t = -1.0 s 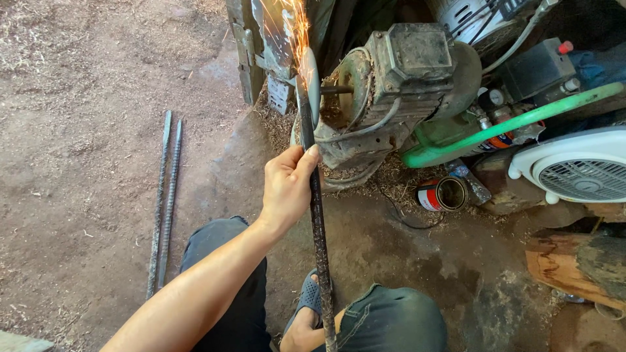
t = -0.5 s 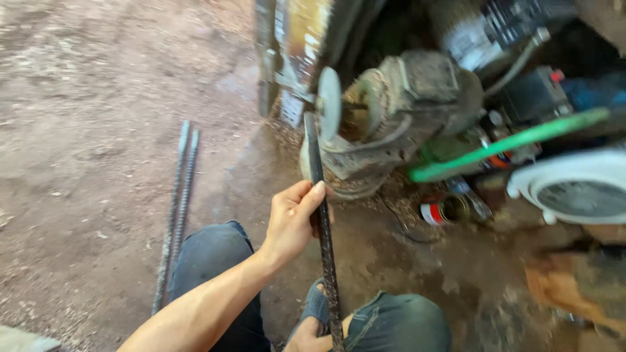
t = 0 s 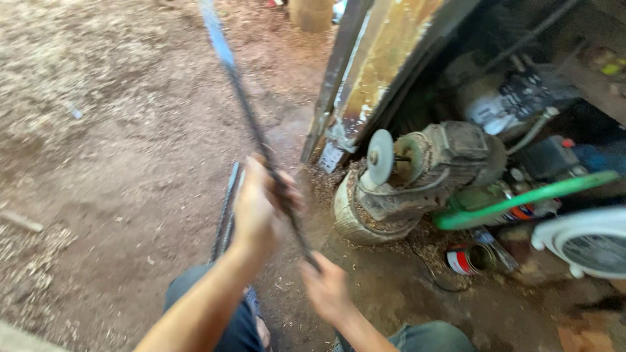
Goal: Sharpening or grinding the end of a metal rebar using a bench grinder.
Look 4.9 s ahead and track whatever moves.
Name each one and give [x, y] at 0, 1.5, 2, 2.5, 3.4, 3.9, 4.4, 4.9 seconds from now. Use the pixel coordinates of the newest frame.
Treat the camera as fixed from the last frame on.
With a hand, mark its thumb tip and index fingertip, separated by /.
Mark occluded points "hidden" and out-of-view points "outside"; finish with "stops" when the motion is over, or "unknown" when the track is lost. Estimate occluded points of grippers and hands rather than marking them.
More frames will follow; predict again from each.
dark ribbed rebar with flattened ends: [259, 142] [258, 171] [258, 174] [258, 175] [245, 180] [249, 207] [279, 213] [279, 221]
left hand: [249, 161]/[276, 165] [222, 177]/[214, 162] [216, 180]/[210, 166] [216, 181]/[210, 168] [204, 186]/[199, 173] [237, 223]/[231, 227] [274, 237]/[277, 231] [263, 237]/[275, 243]
right hand: [287, 261]/[288, 251] [330, 149]/[311, 174] [328, 149]/[310, 175] [327, 148]/[311, 175] [315, 149]/[298, 184] [280, 170]/[280, 203] [261, 182]/[277, 204] [269, 211]/[279, 210]

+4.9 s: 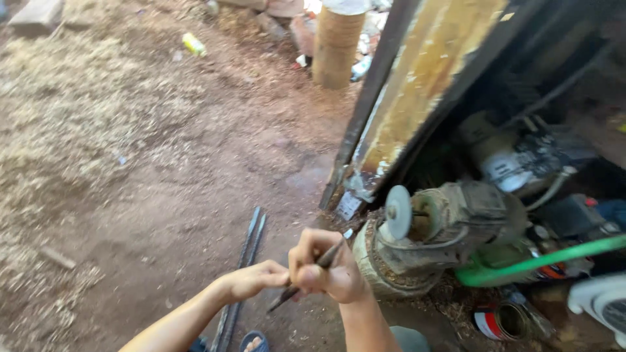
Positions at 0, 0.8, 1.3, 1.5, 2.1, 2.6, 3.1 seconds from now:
dark ribbed rebar with flattened ends: [308, 275] [271, 261] [283, 227] [282, 226] [284, 227] [283, 228] [265, 234]
left hand: [289, 289]/[298, 295] [249, 270]/[243, 267] [244, 235]/[210, 235] [250, 234]/[214, 233] [247, 230]/[220, 228] [243, 232]/[218, 230] [242, 243]/[225, 238]
right hand: [307, 270]/[313, 267] [352, 246]/[333, 272] [354, 204]/[339, 230] [354, 205]/[341, 230] [357, 206]/[342, 232] [356, 206]/[342, 233] [351, 216]/[334, 243]

